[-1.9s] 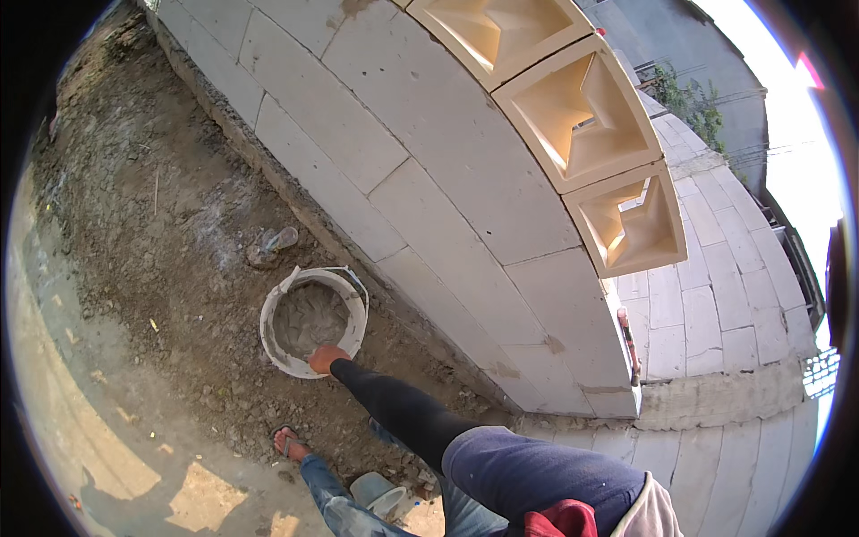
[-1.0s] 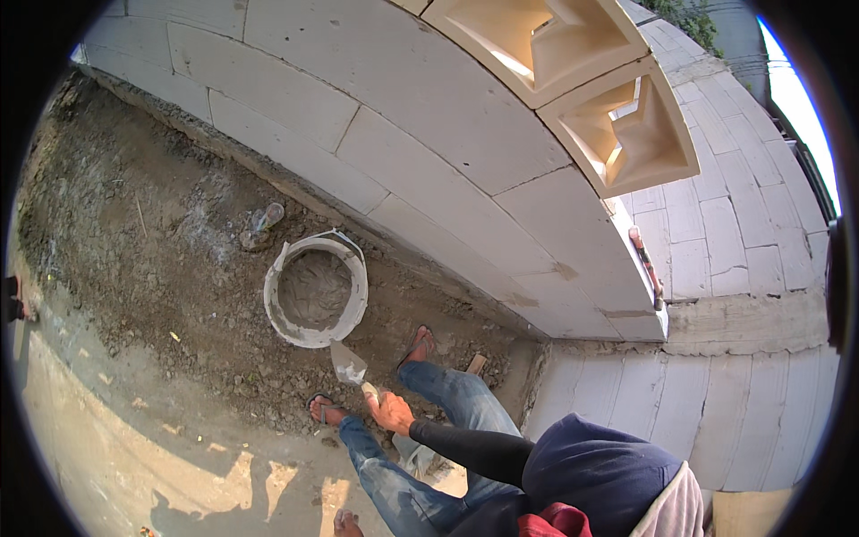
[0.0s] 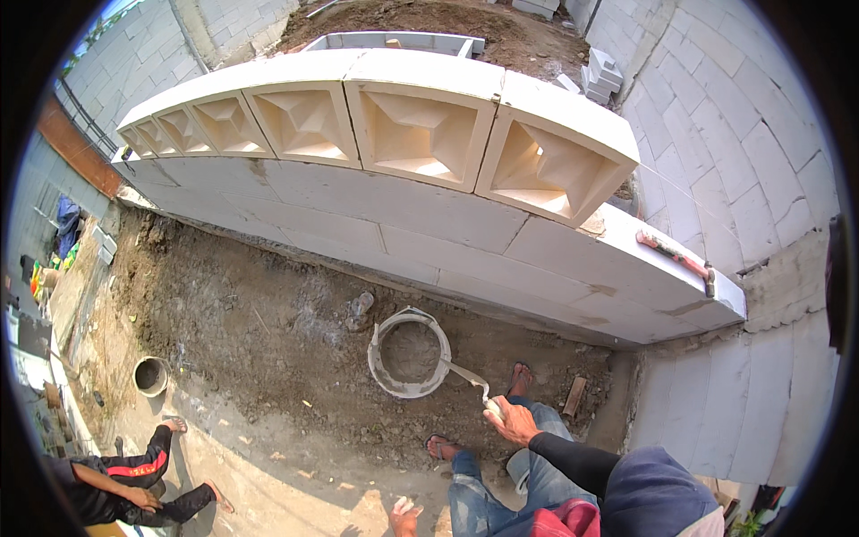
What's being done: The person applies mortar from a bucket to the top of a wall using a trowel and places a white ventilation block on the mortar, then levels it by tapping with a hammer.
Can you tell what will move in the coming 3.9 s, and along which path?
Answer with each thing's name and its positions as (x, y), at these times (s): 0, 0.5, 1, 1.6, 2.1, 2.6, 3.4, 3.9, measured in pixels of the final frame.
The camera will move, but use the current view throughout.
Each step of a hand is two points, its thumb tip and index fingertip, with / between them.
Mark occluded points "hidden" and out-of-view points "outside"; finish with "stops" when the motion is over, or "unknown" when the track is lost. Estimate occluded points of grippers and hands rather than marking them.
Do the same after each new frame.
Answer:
metal trowel with wooden handle: (476, 381) (480, 326) (484, 192) (603, 135) (557, 86) (553, 102) (625, 142) (579, 175)
left hand: (417, 510)/(403, 497) (379, 510)/(376, 508) (393, 473)/(385, 469) (386, 482)/(387, 478) (460, 421)/(437, 421) (435, 382)/(414, 382) (593, 245)/(573, 157) (605, 257)/(581, 196)
right hand: (490, 414)/(497, 403) (505, 365)/(504, 356) (506, 245)/(503, 236) (655, 131)/(658, 144) (603, 84)/(602, 80) (611, 98)/(599, 92) (657, 133)/(659, 155) (606, 166)/(602, 183)

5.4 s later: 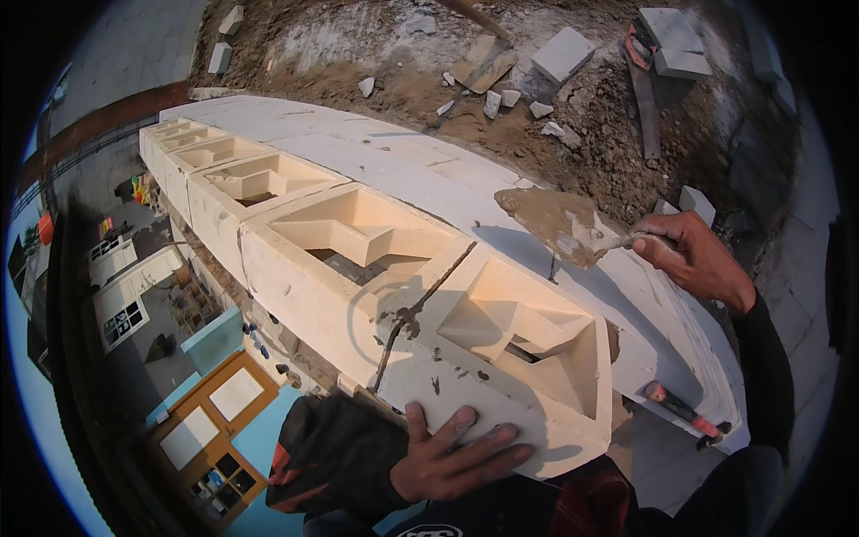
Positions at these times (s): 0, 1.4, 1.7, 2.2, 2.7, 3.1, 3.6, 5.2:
metal trowel with wooden handle: (584, 239) (549, 236) (583, 205) (355, 134) (293, 140) (325, 130) (412, 93) (763, 251)
left hand: (511, 462)/(526, 449) (508, 460)/(513, 436) (509, 459)/(513, 436) (418, 441)/(349, 411) (391, 434)/(381, 440) (399, 400)/(388, 395) (428, 401)/(412, 387) (486, 394)/(484, 377)
right hand: (635, 245)/(634, 245) (624, 240)/(621, 239) (627, 217)/(629, 224) (382, 123)/(404, 125) (307, 125)/(326, 127) (340, 116)/(365, 118) (440, 96)/(454, 99) (764, 287)/(750, 273)

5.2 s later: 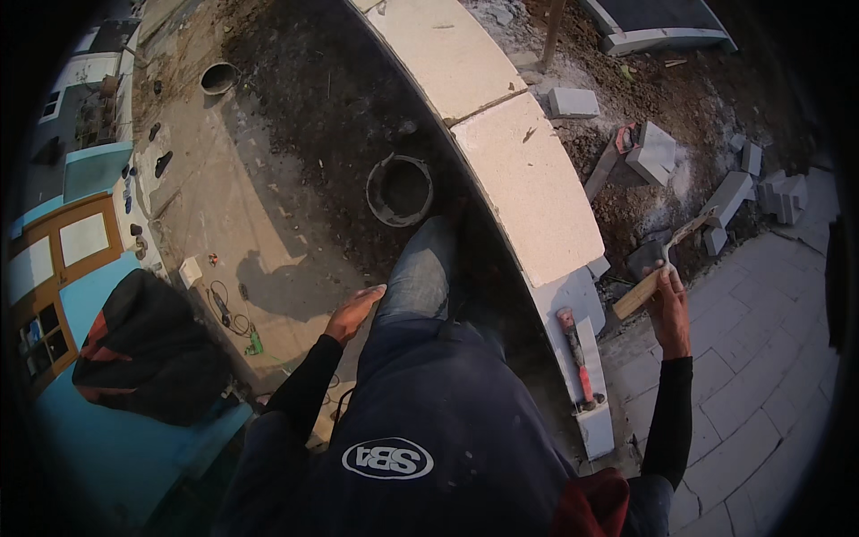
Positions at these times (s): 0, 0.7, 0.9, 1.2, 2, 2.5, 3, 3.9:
metal trowel with wooden handle: (668, 248) (651, 186) (629, 154) (588, 133) (563, 111) stops
left hand: (383, 296)/(379, 286) (490, 217)/(467, 204) (474, 188)/(460, 179) (464, 250)/(465, 226) (188, 341)/(185, 322) (153, 363)/(153, 343) (142, 360)/(147, 344) (293, 287)/(302, 287)
right hand: (665, 270)/(654, 262) (648, 186)/(641, 186) (628, 161)/(620, 162) (579, 135)/(568, 138) (554, 119)/(549, 123) (550, 118)/(542, 120) (560, 119)/(554, 124) (562, 121)/(556, 122)

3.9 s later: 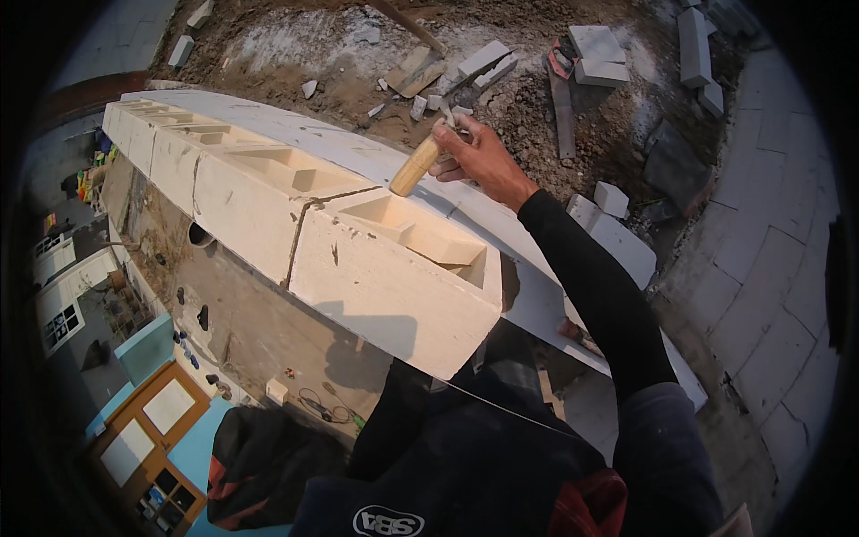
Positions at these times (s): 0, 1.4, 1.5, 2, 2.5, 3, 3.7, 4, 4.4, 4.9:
metal trowel with wooden handle: (448, 110) (295, 148) (284, 148) (274, 149) (351, 193) (289, 206) (265, 192) (689, 483) (706, 517) (510, 328)
left hand: (325, 393)/(335, 387) (409, 222)/(403, 212) (411, 221)/(405, 212) (415, 279)/(390, 235) (426, 270)/(390, 233) (424, 262)/(391, 227) (435, 226)/(363, 219) (400, 237)/(332, 230) (388, 318)/(373, 282) (348, 351)/(344, 349)
right hand: (445, 126)/(457, 118) (321, 213)/(306, 150) (322, 219)/(303, 157) (312, 214)/(300, 154) (372, 259)/(351, 198) (322, 251)/(305, 203) (315, 235)/(315, 182) (595, 485)/(711, 391) (668, 530)/(690, 504) (509, 348)/(505, 333)

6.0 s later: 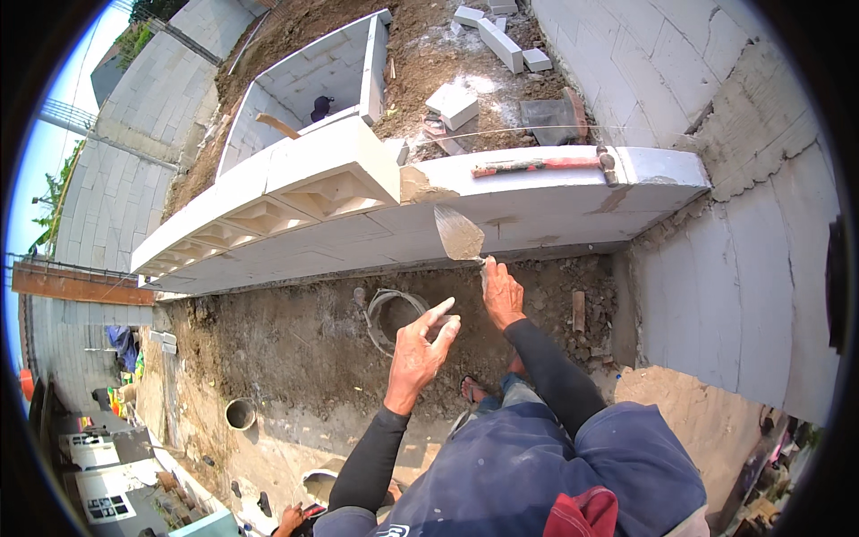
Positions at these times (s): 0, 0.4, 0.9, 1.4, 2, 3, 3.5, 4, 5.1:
metal trowel with wooden handle: (470, 250) (614, 402) (579, 442) (597, 393) (424, 330) (411, 345) (398, 318) (469, 175) (437, 206)
red-handled hammer: (544, 165) (545, 163) (639, 164) stops
left hand: (458, 324)/(451, 301) (529, 174)/(533, 153) (629, 164)/(632, 158) (461, 378)/(469, 360) (447, 507)/(450, 506) outside (416, 471)/(414, 474) (428, 452)/(425, 452) (386, 456)/(387, 456)
right hand: (488, 283)/(494, 270) (602, 407)/(613, 406) (568, 450)/(575, 454) (586, 402)/(596, 399) (429, 342)/(438, 336) (418, 350)/(425, 357) (420, 330)/(427, 341) (497, 191)/(501, 180) (448, 223)/(466, 238)

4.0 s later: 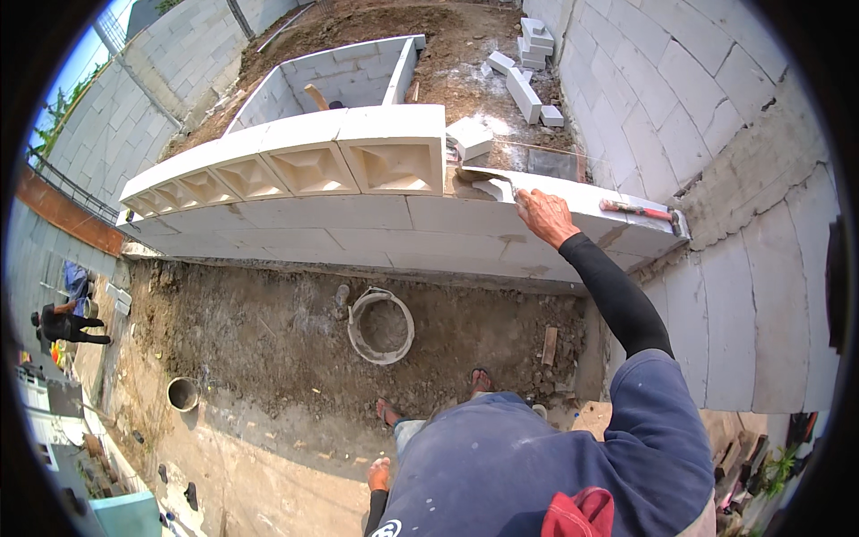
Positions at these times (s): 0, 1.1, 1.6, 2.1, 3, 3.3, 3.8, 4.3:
metal trowel with wooden handle: (502, 189) (473, 207) (484, 234) (513, 206) (460, 206) (469, 195) (479, 203) (498, 201)
left hand: (388, 461)/(383, 461) (343, 460)/(342, 461) (330, 452)/(328, 453) (334, 450)/(332, 448) (322, 450)/(321, 449) (329, 457)/(327, 453) (323, 444)/(320, 442) (323, 444)/(320, 443)
right hand: (523, 207)/(526, 200) (480, 222)/(489, 241) (492, 243)/(491, 260) (505, 228)/(514, 222) (471, 214)/(470, 230) (471, 201)/(473, 220) (482, 215)/(490, 234) (494, 226)/(489, 236)

